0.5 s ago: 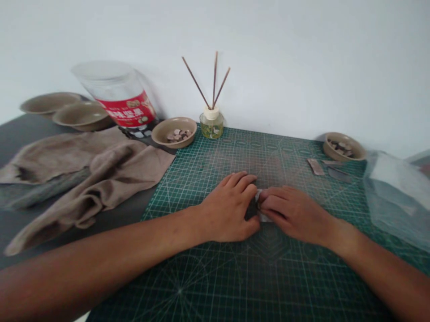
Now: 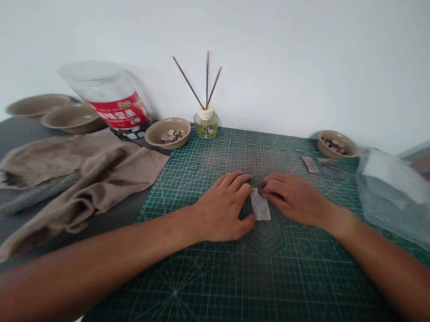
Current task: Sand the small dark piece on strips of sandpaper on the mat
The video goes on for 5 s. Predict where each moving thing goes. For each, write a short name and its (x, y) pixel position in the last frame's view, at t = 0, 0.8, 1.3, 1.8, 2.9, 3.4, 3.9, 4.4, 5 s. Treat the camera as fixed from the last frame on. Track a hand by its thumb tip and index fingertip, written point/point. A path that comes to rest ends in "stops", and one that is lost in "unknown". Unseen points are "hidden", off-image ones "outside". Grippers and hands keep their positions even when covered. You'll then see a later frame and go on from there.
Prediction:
small dark round piece: (261, 191) (261, 210) (259, 190) (265, 211) (258, 209) stops
right hand: (265, 201)/(262, 204) (263, 207)/(262, 212) (265, 201)/(263, 206) (265, 209)/(265, 214) (263, 213)/(263, 217) (283, 195)/(281, 178) (285, 199)/(279, 175) (278, 198)/(271, 178) (264, 213)/(256, 208)

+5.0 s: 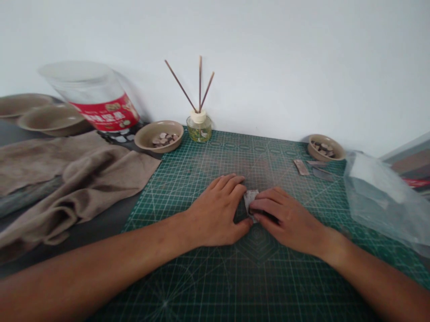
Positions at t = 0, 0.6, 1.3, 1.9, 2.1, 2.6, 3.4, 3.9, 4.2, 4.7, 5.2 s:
small dark round piece: (251, 210) (251, 210) (251, 209) (251, 207) (255, 207) (249, 200) (258, 204) (251, 206) (251, 207) (258, 198) (252, 208)
right hand: (256, 216)/(248, 211) (257, 215)/(249, 213) (256, 216)/(252, 217) (259, 211)/(254, 213) (258, 210)/(254, 212) (258, 207)/(254, 209) (260, 209)/(257, 213) stops

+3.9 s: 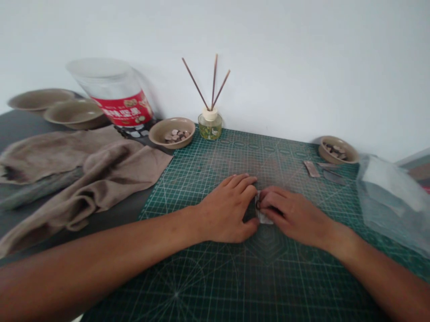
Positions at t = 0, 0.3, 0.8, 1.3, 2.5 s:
small dark round piece: (259, 205) (259, 206) (266, 198) (260, 207) (264, 203)

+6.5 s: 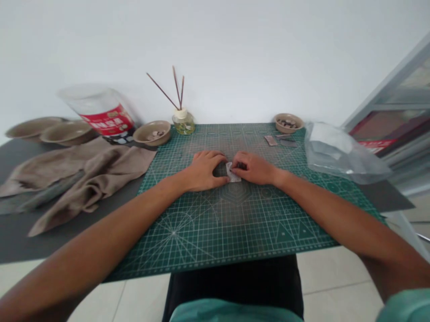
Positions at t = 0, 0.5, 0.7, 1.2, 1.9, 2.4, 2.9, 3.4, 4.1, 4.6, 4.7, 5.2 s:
small dark round piece: (231, 169) (231, 169) (234, 173) (231, 177) (230, 178) (229, 174) (229, 174) (230, 175) (228, 174) (231, 165) (232, 176) (228, 166)
right hand: (233, 171)/(234, 171) (234, 171)/(233, 170) (236, 175)/(233, 176) (235, 177)/(233, 179) (233, 176)/(232, 179) (234, 175)/(231, 177) (233, 177)/(231, 178) (234, 174)/(233, 176) (233, 175)/(231, 177) (234, 171)/(232, 174) (234, 175)/(232, 178) (234, 170)/(232, 173)

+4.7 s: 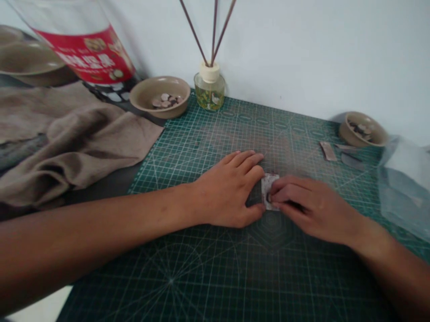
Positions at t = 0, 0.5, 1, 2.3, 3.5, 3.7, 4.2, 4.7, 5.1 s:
small dark round piece: (270, 198) (266, 180) (271, 195) (268, 175) (271, 200) (268, 177) (267, 197) (270, 178) (273, 185)
right hand: (274, 197)/(269, 200) (275, 190)/(272, 193) (275, 195)/(271, 198) (277, 188)/(272, 189) (275, 198)/(271, 201) (277, 191)/(272, 193) (275, 197)/(270, 199) (277, 190)/(274, 193) (278, 192)/(275, 196)

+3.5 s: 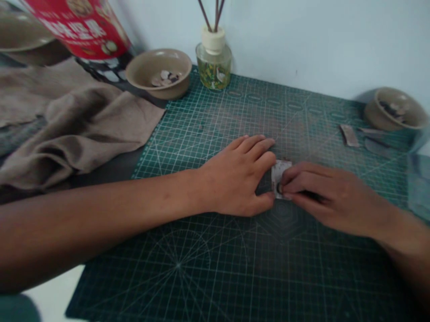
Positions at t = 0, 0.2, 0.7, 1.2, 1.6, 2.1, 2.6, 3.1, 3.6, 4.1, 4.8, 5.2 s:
small dark round piece: (281, 189) (279, 164) (277, 185) (280, 164) (284, 172) (277, 189) (280, 159) (277, 183) (284, 160) (287, 187) (285, 173) (287, 170)
right hand: (286, 186)/(281, 189) (288, 178)/(282, 181) (286, 185)/(280, 187) (289, 178)/(284, 180) (289, 180)/(286, 184) (287, 188)/(281, 191) (288, 174)/(285, 177) (287, 180)/(283, 183) (291, 174)/(287, 178) (292, 189)/(286, 192) (291, 181)/(284, 184) (294, 180)/(286, 184)

